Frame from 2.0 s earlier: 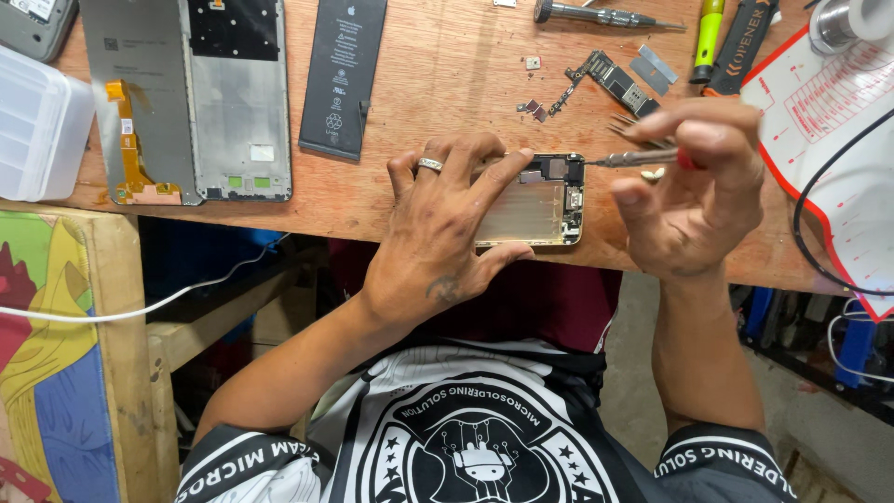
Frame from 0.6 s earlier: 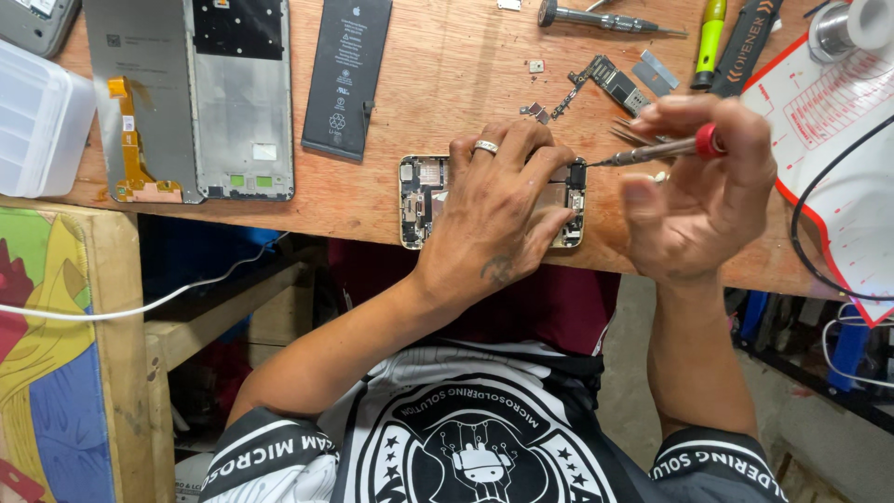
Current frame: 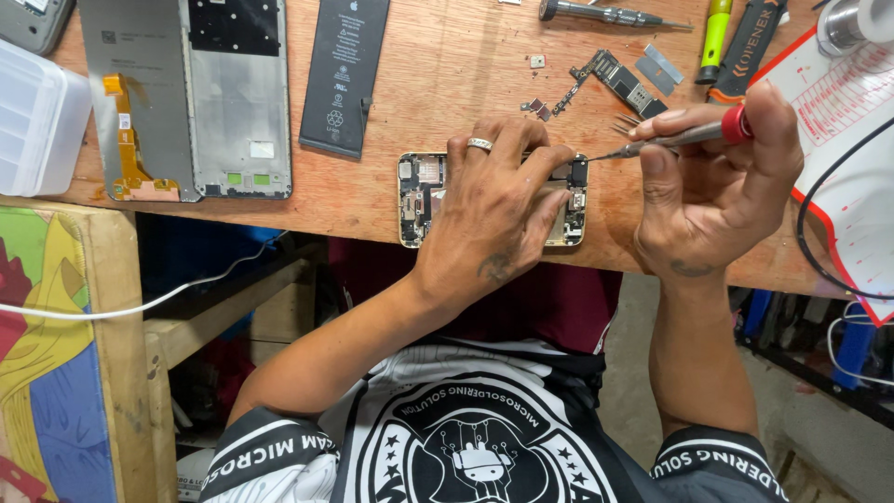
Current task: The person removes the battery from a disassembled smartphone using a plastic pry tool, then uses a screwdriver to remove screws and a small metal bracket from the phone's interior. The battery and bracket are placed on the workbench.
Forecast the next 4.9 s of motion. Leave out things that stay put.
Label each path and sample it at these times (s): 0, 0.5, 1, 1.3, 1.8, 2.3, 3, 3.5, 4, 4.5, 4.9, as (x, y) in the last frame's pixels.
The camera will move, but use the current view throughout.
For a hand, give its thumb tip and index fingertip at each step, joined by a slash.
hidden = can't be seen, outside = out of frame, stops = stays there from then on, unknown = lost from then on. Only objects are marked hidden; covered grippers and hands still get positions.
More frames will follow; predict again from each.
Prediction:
silver screwdriver with red cap: (673, 140) (672, 143) (670, 145) (667, 146) (660, 145) (679, 147) (685, 151) (701, 143) (664, 166) (644, 186) (625, 191)
left hand: (562, 201)/(567, 155) (567, 199)/(568, 157) (565, 199)/(565, 157) (565, 199)/(567, 155) (564, 196)/(564, 152) (562, 198)/(563, 153) (564, 198)/(565, 154) (560, 145)/(554, 153) (543, 141)/(553, 92) (552, 235)/(545, 159) (556, 233)/(546, 160)
right hand: (644, 151)/(756, 105) (647, 156)/(755, 107) (644, 152)/(751, 107) (643, 153)/(745, 114) (635, 160)/(734, 114) (648, 154)/(762, 119) (658, 158)/(780, 122) (672, 156)/(815, 123) (636, 170)/(739, 135) (624, 186)/(716, 158) (591, 198)/(674, 166)

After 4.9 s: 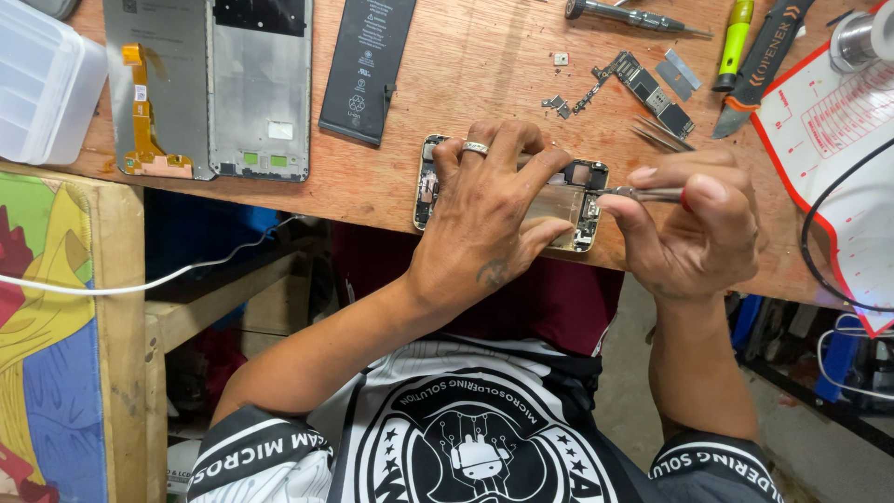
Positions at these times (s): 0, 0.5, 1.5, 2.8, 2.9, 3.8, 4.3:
silver screwdriver with red cap: (645, 194) (642, 185) (645, 184) (667, 175) (662, 176) (660, 181) (668, 181)
left hand: (570, 233)/(567, 159) (570, 231)/(567, 158) (572, 232)/(566, 157) (586, 217)/(588, 177) stops
right hand: (609, 200)/(700, 171) (642, 194)/(696, 153) (645, 199)/(706, 152) (645, 180)/(738, 146) (640, 180)/(730, 146) (663, 182)/(725, 165) (664, 180)/(736, 171)

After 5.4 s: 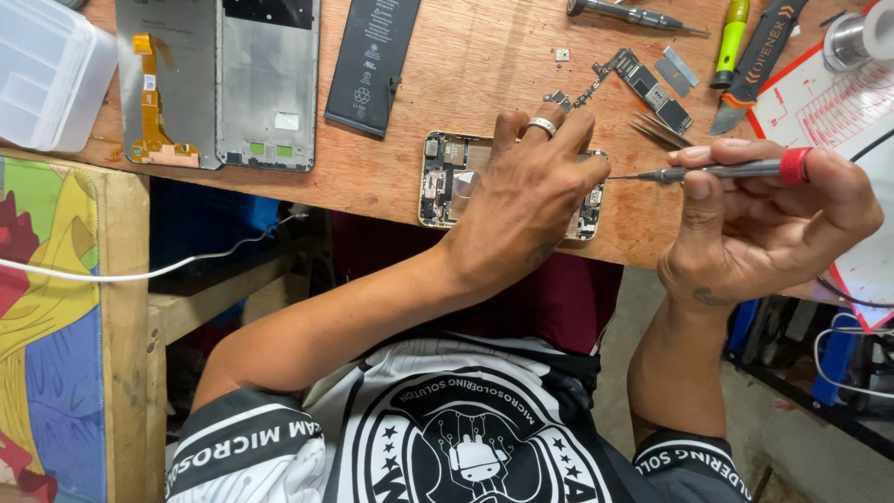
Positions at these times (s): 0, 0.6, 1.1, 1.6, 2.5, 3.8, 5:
silver screwdriver with red cap: (712, 172) (701, 177) (700, 172) (693, 169) (711, 156) (713, 161) (689, 176)
left hand: (576, 183)/(582, 183) (568, 176)/(583, 159) (587, 176)/(591, 150) (566, 171)/(585, 156) (577, 178)/(583, 167) (541, 103)/(565, 95) (549, 174)/(572, 155)
right hand: (696, 172)/(799, 167) (691, 175)/(783, 173) (686, 171)/(773, 168) (684, 161)/(773, 165) (706, 141)/(786, 146) (713, 150)/(812, 147) (665, 174)/(756, 156)

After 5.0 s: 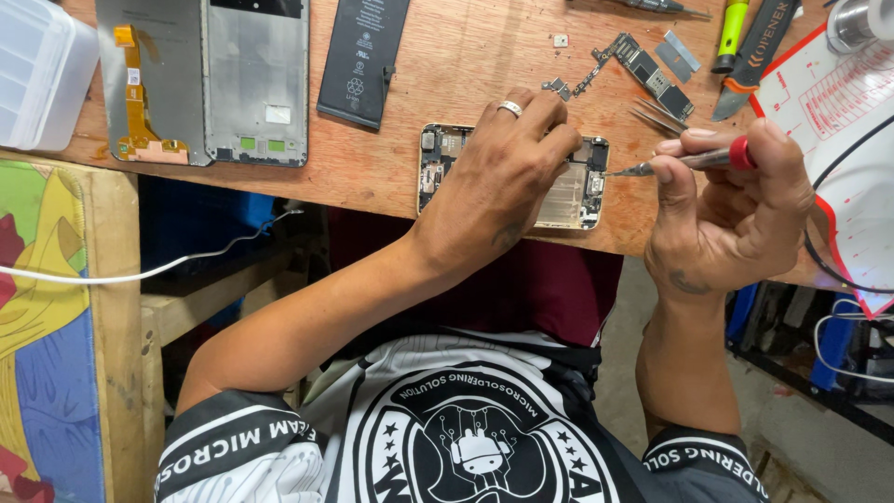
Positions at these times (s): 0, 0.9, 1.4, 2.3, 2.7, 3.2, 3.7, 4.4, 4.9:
silver screwdriver with red cap: (684, 162) (685, 161) (697, 163) (638, 138) (639, 121) (636, 125) (666, 144) (682, 174) (655, 176)
left hand: (541, 164)/(565, 144) (550, 154)/(549, 146) (533, 202)/(546, 161) (529, 230)/(536, 172) (535, 197)/(538, 142) (545, 186)/(543, 158) (548, 208)/(538, 190) (551, 206)/(546, 195) (546, 200)/(537, 191)
right hand: (660, 161)/(753, 139) (664, 160)/(763, 137) (672, 157)/(777, 141) (621, 136)/(711, 111) (636, 108)/(705, 73) (641, 109)/(705, 72) (656, 140)/(735, 109) (671, 171)/(762, 155) (647, 176)/(732, 170)

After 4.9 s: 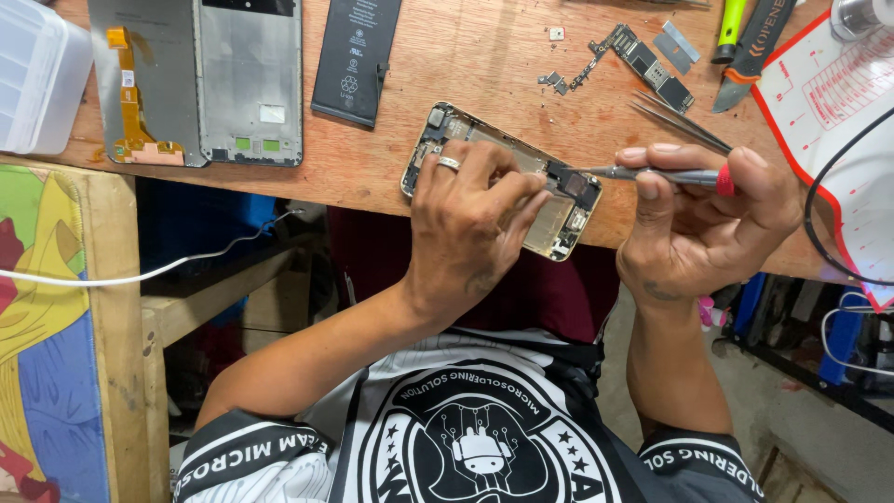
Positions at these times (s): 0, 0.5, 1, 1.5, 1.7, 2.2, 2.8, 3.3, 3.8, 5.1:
silver screwdriver with red cap: (657, 175) (694, 178) (696, 193) (697, 182) (682, 169) (667, 136) (678, 137) (682, 95) (684, 98) (646, 74)
black loudspeaker module: (574, 183) (574, 183) (574, 183) (574, 183) (574, 183) (574, 183) (574, 183) (574, 183) (574, 183) (571, 83)
left hand: (545, 199)/(536, 190) (544, 176)/(542, 148) (543, 168)/(543, 155) (544, 164)/(537, 153) (529, 167)/(535, 155) (541, 174)/(542, 149) (561, 196)/(563, 130) (566, 195)/(560, 140) (564, 188)/(552, 152) (506, 179)/(519, 174)
right hand: (648, 174)/(737, 168) (687, 173)/(777, 169) (694, 189)/(797, 183) (691, 179)/(805, 163) (673, 161)/(766, 149) (649, 130)/(737, 103) (661, 134)/(747, 102) (679, 69)/(741, 23) (684, 78)/(748, 29) (599, 74)/(621, 90)

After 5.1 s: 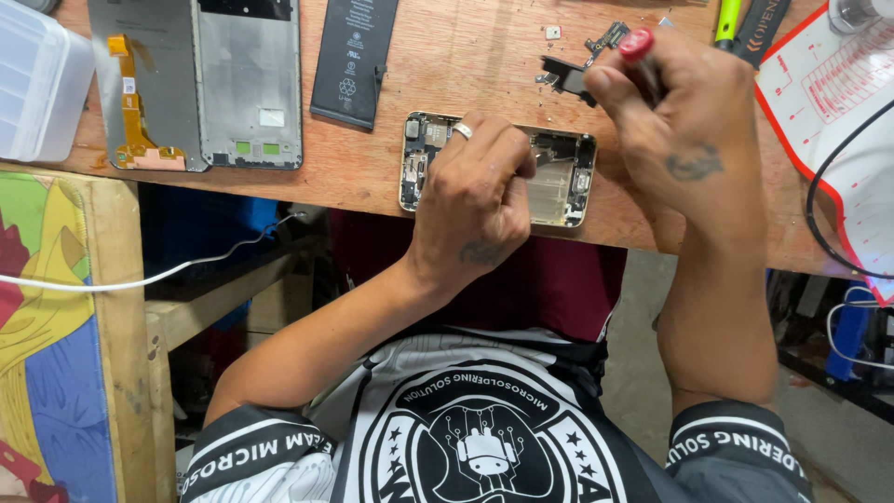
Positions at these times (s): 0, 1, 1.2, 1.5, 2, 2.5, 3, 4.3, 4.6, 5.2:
silver screwdriver with red cap: (645, 67) (704, 52) (729, 51) (775, 105) (723, 162) (557, 273) (736, 178) (704, 152) (693, 166) (695, 164)
black loudspeaker module: (568, 77) (480, 58) stops
left hand: (506, 175)/(519, 169) (528, 151)/(548, 141) (578, 98)/(590, 66) (666, 89)/(667, 77) (641, 264)/(627, 241) (500, 269)/(490, 257) (315, 287)/(317, 277) (557, 175)/(552, 140) (546, 168)/(537, 149) (548, 166)/(554, 139)
right hand: (597, 68)/(620, 84) outside/(726, 26) outside/(765, 40) (838, 1)/(782, 67) (672, 168)/(687, 166) (518, 279)/(502, 260) (735, 142)/(690, 133) (676, 158)/(806, 105) (667, 168)/(793, 116) (671, 170)/(797, 122)

